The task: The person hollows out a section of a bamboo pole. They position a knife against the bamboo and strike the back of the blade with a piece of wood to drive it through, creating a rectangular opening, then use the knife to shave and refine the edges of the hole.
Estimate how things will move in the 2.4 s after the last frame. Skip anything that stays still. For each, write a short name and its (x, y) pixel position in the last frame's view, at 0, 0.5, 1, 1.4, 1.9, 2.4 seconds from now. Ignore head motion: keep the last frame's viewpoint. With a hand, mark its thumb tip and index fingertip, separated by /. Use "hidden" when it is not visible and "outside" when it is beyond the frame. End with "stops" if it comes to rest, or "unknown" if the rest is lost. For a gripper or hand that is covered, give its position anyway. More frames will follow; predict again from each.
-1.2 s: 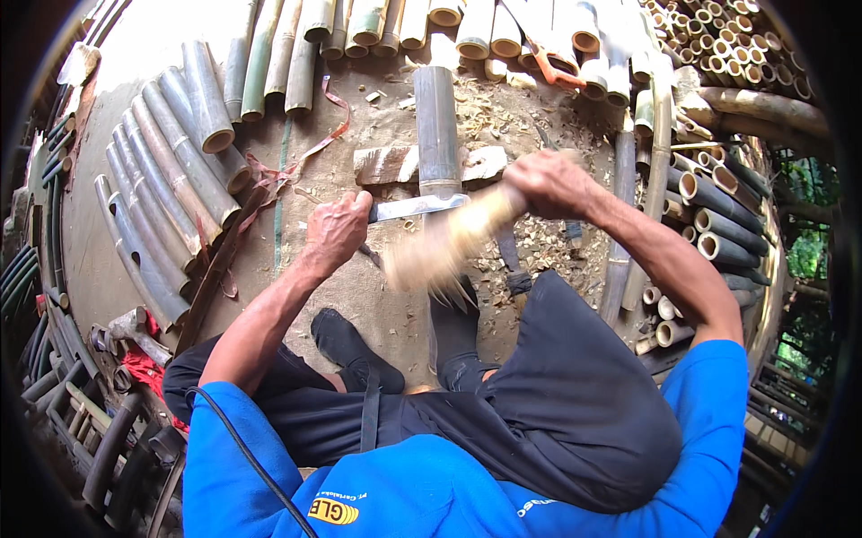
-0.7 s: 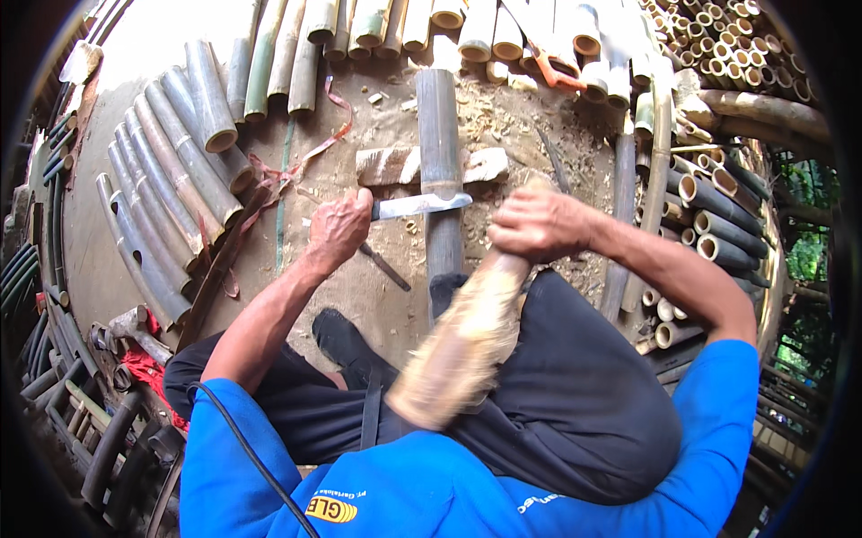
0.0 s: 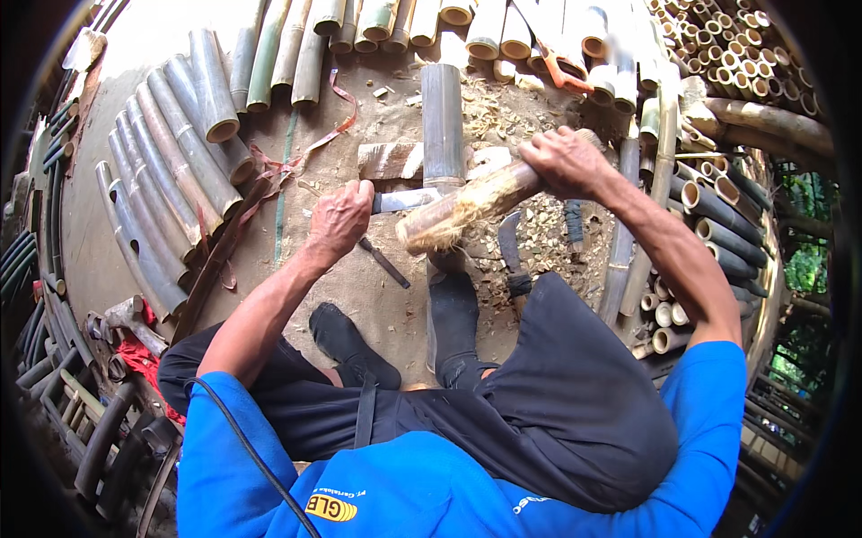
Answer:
steel-bladed knife: (399, 200) (360, 114) (402, 156) (405, 159) (418, 160) (414, 161)
frayed wooden club: (482, 199) (571, 98) (554, 117) (561, 97) (594, 53) (481, 91)
left hand: (360, 200)/(356, 197) (376, 158)/(360, 173) (390, 163)/(348, 170) (389, 168)/(353, 165) (393, 171)/(354, 164) (395, 175)/(355, 174)
right hand: (533, 179)/(527, 164) (570, 184)/(580, 144) (558, 192)/(556, 152) (543, 166)/(563, 119) (524, 107)/(542, 74) (508, 179)/(515, 132)

